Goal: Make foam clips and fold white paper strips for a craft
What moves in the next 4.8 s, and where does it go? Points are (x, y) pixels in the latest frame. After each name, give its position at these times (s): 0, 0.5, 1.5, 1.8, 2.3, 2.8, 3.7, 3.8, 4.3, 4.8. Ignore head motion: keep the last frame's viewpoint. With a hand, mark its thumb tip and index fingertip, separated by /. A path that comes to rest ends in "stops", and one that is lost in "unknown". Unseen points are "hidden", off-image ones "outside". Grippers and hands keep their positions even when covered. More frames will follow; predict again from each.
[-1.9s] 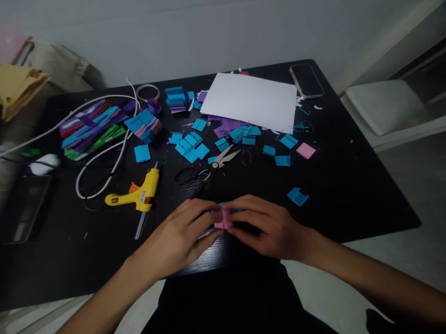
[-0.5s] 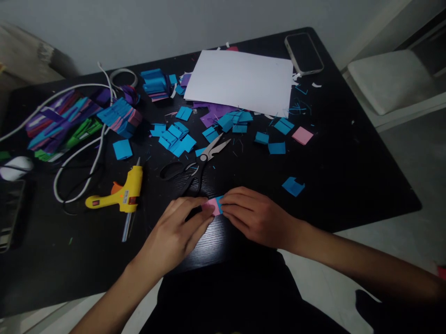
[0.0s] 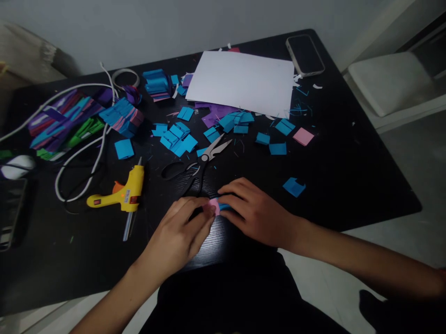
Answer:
pink and blue folded clip: (218, 206) (215, 208) (211, 211) stops
left hand: (208, 220)/(217, 213) (210, 217)/(213, 203) (203, 212)/(204, 215) (205, 213)/(207, 215) (206, 214)/(208, 216) stops
right hand: (224, 209)/(216, 205) (222, 209)/(215, 205) (212, 213)/(209, 205) (211, 212)/(209, 206) (208, 214)/(208, 208) (209, 213)/(208, 209) (206, 216)/(207, 211) stops

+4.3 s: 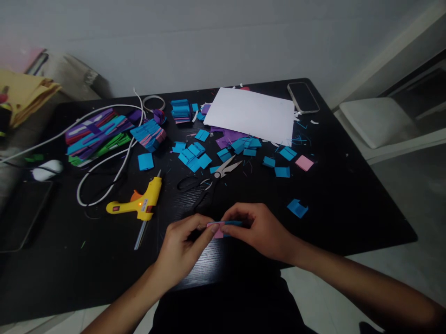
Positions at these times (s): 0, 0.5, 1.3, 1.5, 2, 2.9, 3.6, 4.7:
pink and blue folded clip: (224, 227) (224, 227) (224, 225) (223, 226) (224, 228) (217, 225) (209, 231) (207, 234)
yellow hot glue gun: (145, 202) (145, 202) (145, 202) (145, 202) (145, 202) (145, 202) (145, 199) (131, 210)
small blue folded square: (249, 152) (249, 152) (249, 152) (249, 152) (249, 152) (247, 143) hidden (249, 199)
left hand: (216, 227)/(220, 232) (219, 228)/(220, 233) (218, 230)/(219, 221) (217, 229)/(220, 223) (215, 229)/(218, 228) (210, 230)/(219, 227) (144, 217)/(151, 208) (130, 222)/(134, 210)
right hand: (218, 229)/(219, 225) (219, 229)/(219, 226) (220, 227)/(220, 223) (220, 226)/(219, 222) (240, 178)/(239, 175) (244, 136)/(238, 137) (213, 134)/(200, 126) (225, 245)/(205, 245)

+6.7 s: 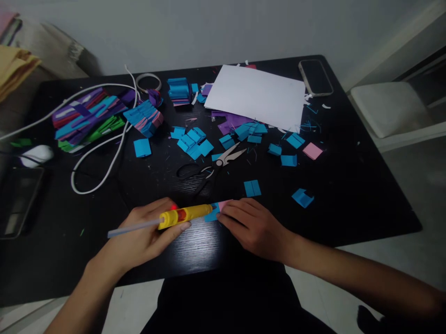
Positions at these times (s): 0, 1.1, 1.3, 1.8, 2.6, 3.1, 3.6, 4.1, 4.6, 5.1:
yellow hot glue gun: (180, 216) (177, 226) (182, 224) (173, 226) (141, 203) (147, 190) stops
small blue folded square: (252, 188) (252, 188) (252, 188) (252, 188) (252, 188) (252, 189) (225, 221) (204, 212) (211, 214) (213, 212)
left hand: (187, 221)/(179, 225) (180, 233)/(177, 233) (187, 229)/(177, 234) (180, 231)/(167, 238) (135, 212)/(137, 196) (132, 199)/(137, 182) (211, 234)/(216, 216) (203, 224)/(212, 210) (207, 225)/(215, 211) (209, 222)/(217, 212)
right hand: (226, 222)/(218, 216) (228, 218)/(218, 212) (229, 218)/(218, 212) (228, 218)/(217, 212) (242, 205)/(233, 197) (254, 194)/(252, 183) (227, 218)/(226, 209) (229, 213)/(223, 211) (229, 215)/(221, 217) (229, 215)/(222, 219)

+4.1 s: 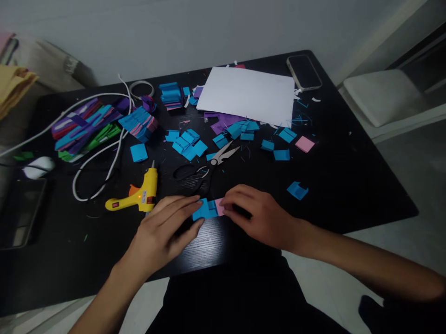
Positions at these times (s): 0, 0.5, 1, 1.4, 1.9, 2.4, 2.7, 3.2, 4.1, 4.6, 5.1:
pink and blue folded clip: (215, 208) (217, 207) (217, 207) (216, 206) (216, 207) (215, 212) (213, 184) (212, 181) stops
small blue folded square: (201, 210) (208, 212) (211, 210) (212, 208) (213, 208) (206, 212) (204, 184) stops
left hand: (201, 222)/(208, 208) (205, 222)/(212, 208) (208, 220)/(214, 210) (207, 218)/(213, 209) (206, 219)/(213, 211) (206, 216)/(207, 207) (207, 189)/(205, 183) (210, 191)/(209, 178) (209, 187)/(208, 185) stops
right hand: (225, 210)/(219, 208) (225, 211)/(219, 215) (226, 211)/(219, 216) (227, 211)/(219, 215) (223, 211)/(215, 210) (220, 214)/(210, 203) (211, 192)/(213, 185) (209, 189)/(212, 181) stops

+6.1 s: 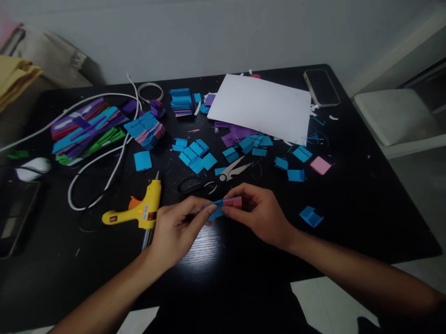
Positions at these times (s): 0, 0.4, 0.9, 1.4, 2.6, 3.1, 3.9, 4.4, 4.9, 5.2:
pink and blue folded clip: (224, 204) (223, 203) (223, 202) (228, 200) (197, 146) (191, 140) (231, 197) (225, 202) (219, 205) (221, 203)
small blue folded square: (216, 207) (215, 206) (214, 206) (219, 206) (191, 151) (184, 145) (221, 201) (214, 205) (207, 209) (210, 206)
blue folded clip: (194, 152) (194, 152) (194, 152) (194, 152) hidden (188, 148) (229, 193) (224, 199) (216, 202) (221, 199)
left hand: (214, 208)/(215, 211) (212, 208)/(215, 209) (219, 217)/(217, 192) (222, 212)/(222, 192) (196, 155)/(188, 145) (192, 151)/(182, 143) (228, 210)/(232, 185) (217, 207)/(219, 202) (210, 207)/(210, 208) (214, 209)/(220, 198)
right hand: (218, 213)/(224, 202) (218, 214)/(224, 201) (219, 215)/(224, 196) (222, 212)/(225, 191) (225, 205)/(223, 194) (225, 205)/(224, 194) (227, 202)/(224, 194) (223, 209)/(222, 201) (220, 216)/(220, 200) (222, 209)/(224, 202)

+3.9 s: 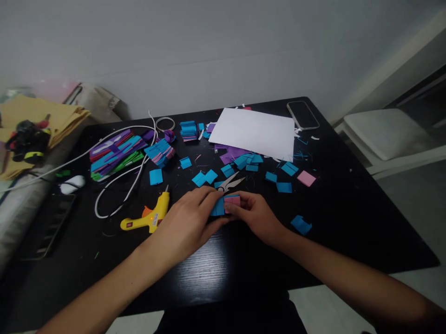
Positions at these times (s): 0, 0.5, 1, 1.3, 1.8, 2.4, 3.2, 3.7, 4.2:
pink and blue folded clip: (226, 204) (221, 208) (216, 211) (218, 210) (219, 209) (222, 205) (234, 181) (226, 203) (222, 210)
small blue folded square: (218, 208) (212, 211) (207, 215) (210, 213) (211, 212) (214, 207) (230, 179) (220, 205) (216, 213)
blue folded clip: (224, 200) (220, 205) (214, 208) (217, 206) (218, 205) (222, 199) (234, 181) (225, 200) (221, 206)
left hand: (224, 216)/(227, 195) (215, 213)/(217, 209) (209, 213)/(209, 214) (213, 215)/(217, 206) (213, 215)/(215, 202) (216, 216)/(215, 200) (159, 196)/(169, 198) (208, 193)/(210, 191) (200, 201)/(193, 220)
right hand: (222, 207)/(221, 203) (219, 214)/(219, 208) (217, 220)/(218, 207) (219, 214)/(221, 209) (218, 214)/(222, 208) (222, 206)/(226, 202) (238, 181)/(240, 183) (228, 202)/(229, 199) (225, 208)/(226, 204)

